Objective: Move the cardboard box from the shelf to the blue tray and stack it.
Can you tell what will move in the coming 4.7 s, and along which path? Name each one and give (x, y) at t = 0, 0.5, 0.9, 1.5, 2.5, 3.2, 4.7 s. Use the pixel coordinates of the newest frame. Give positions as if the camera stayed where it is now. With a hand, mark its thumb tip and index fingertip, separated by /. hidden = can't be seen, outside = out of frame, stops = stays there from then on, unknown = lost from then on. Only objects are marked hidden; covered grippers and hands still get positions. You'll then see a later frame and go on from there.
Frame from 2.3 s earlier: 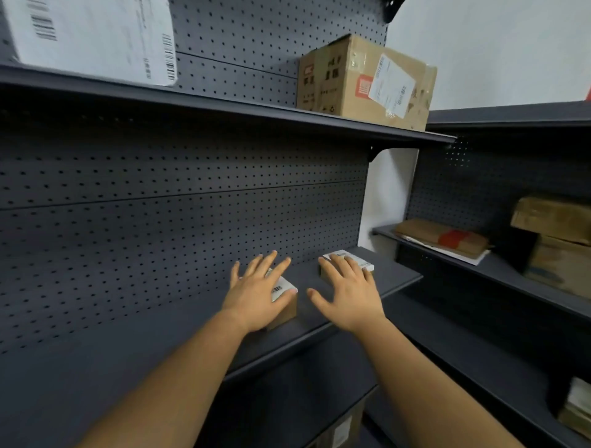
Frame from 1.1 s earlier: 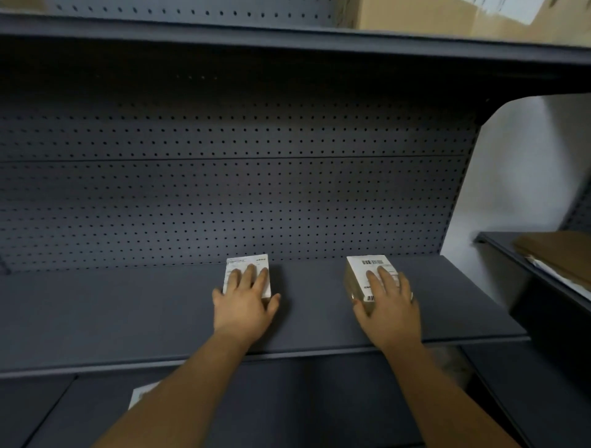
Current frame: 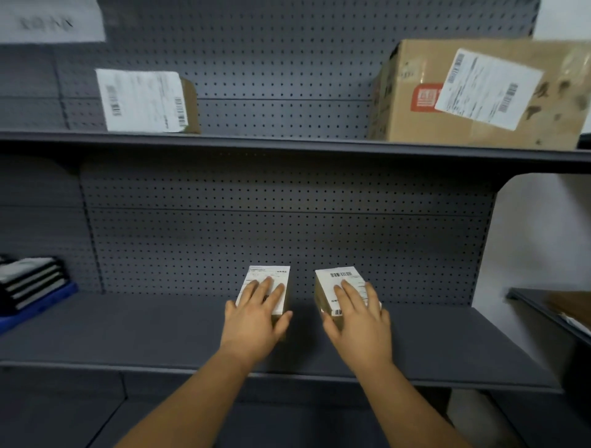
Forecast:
small cardboard box with white label: (264, 289) (84, 300) outside outside outside outside outside
small cardboard box with white label: (344, 292) (172, 296) (56, 285) outside outside outside outside
left hand: (289, 307)/(280, 278) (101, 319)/(102, 286) outside outside outside outside outside
right hand: (325, 317)/(338, 291) (154, 323)/(177, 290) (39, 316)/(60, 285) outside outside outside outside

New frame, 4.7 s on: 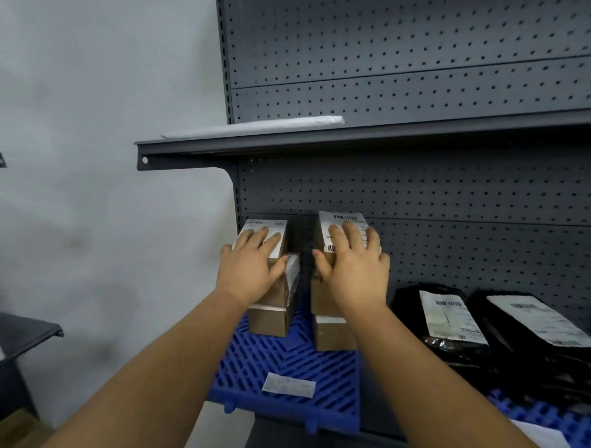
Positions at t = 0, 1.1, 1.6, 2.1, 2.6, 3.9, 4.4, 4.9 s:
small cardboard box with white label: (262, 240) (271, 248) stops
small cardboard box with white label: (342, 236) (336, 249) stops
left hand: (283, 254)/(275, 231) (327, 319)/(319, 277) (426, 392)/(406, 330) (506, 407)/(481, 345) outside unknown
right hand: (317, 251)/(335, 228) (357, 327)/(373, 293) (476, 415)/(486, 357) (546, 432)/(563, 374) outside unknown

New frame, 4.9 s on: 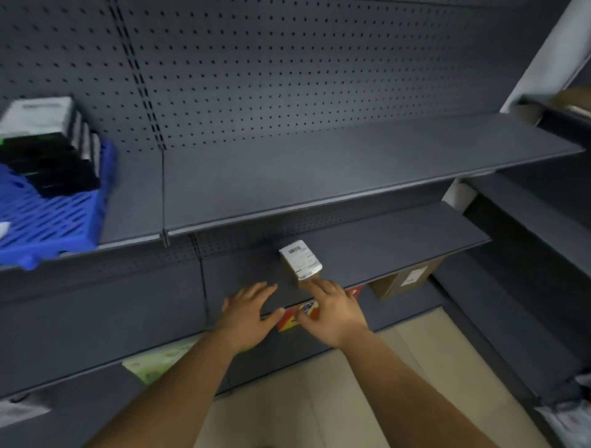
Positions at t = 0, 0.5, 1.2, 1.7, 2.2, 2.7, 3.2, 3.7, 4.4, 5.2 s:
small cardboard box with barcode label: (301, 261) (301, 261) (301, 261) (300, 259) (299, 261) (290, 276) (175, 330) outside outside hidden
left hand: (282, 307)/(275, 282) (307, 284)/(295, 266) (309, 273)/(291, 264) (294, 281)/(279, 271) (296, 274)/(275, 264) (283, 304)/(256, 284) (122, 447)/(89, 374) outside outside unknown
right hand: (298, 310)/(304, 279) (321, 280)/(319, 262) (310, 274)/(306, 255) (295, 279)/(294, 258) (301, 282)/(294, 262) (296, 306)/(287, 281) (165, 410)/(162, 350) outside outside unknown

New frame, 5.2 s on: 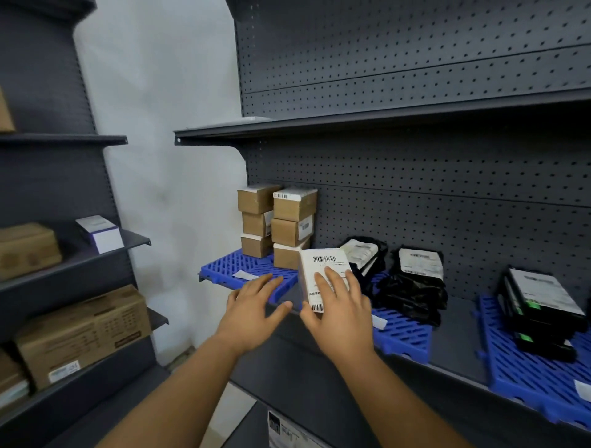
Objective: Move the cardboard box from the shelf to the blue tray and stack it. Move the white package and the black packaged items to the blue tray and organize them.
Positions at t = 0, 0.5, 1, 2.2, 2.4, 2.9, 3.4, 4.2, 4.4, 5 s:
small cardboard box with barcode label: (326, 279) (292, 227) (248, 172) (257, 177) (257, 177) (257, 177) (257, 177) hidden hidden hidden
left hand: (288, 298)/(280, 271) (261, 250)/(256, 230) (217, 223)/(220, 207) (232, 211)/(241, 201) (242, 223)/(252, 210) (282, 232)/(287, 213) (395, 267)/(397, 240) outside outside unknown
right hand: (305, 306)/(317, 283) (268, 244)/(284, 225) (222, 181)/(238, 165) (236, 188)/(254, 175) (248, 210)/(267, 198) (296, 233)/(317, 215) (413, 271)/(443, 247) outside outside unknown

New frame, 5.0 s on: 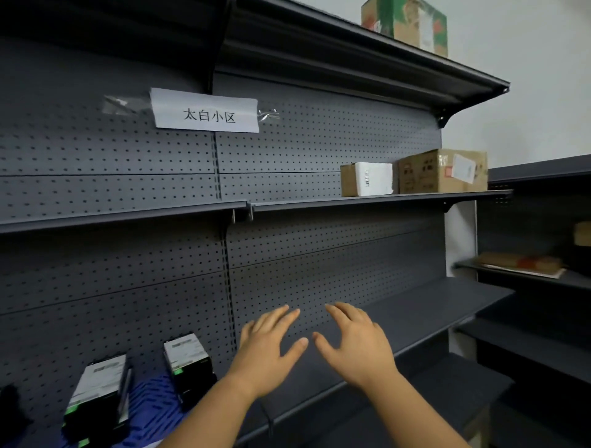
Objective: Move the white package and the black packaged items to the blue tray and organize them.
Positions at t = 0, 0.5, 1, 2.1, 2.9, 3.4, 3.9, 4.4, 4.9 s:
cardboard box with large white label: (368, 179) (368, 179) (368, 179) (368, 179) (368, 179) (367, 180) (382, 175) (400, 178) (401, 216)
left hand: (304, 335)/(298, 305) (356, 297)/(347, 275) (415, 269)/(396, 249) (404, 199)/(391, 180) (380, 174)/(371, 156) (375, 176)/(368, 157) (394, 169)/(385, 149) (414, 172)/(403, 150) (416, 209)/(401, 185)
right hand: (315, 331)/(326, 299) (364, 296)/(368, 272) (417, 267)/(411, 244) (409, 201)/(404, 182) (385, 175)/(382, 155) (379, 177)/(378, 157) (396, 170)/(394, 149) (418, 174)/(416, 149) (422, 211)/(418, 182)

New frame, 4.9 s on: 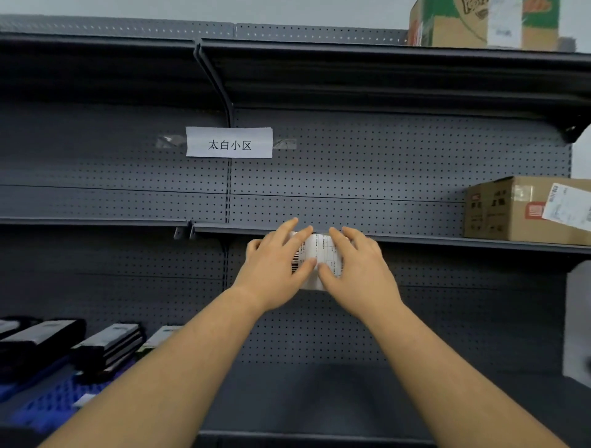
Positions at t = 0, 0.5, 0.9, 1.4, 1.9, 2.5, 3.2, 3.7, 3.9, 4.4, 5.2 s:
cardboard box with large white label: (316, 260) (295, 299) (268, 311) (156, 317) (45, 329) (7, 321) outside outside outside outside outside
left hand: (312, 256)/(309, 224) (291, 295)/(289, 262) (267, 310)/(262, 278) (148, 316)/(151, 283) (31, 325)/(42, 293) outside/(7, 290) outside outside outside outside outside
right hand: (322, 259)/(334, 223) (298, 298)/(312, 261) (272, 310)/(285, 276) (152, 316)/(173, 280) (35, 326)/(65, 291) (0, 317)/(29, 287) outside outside outside outside outside

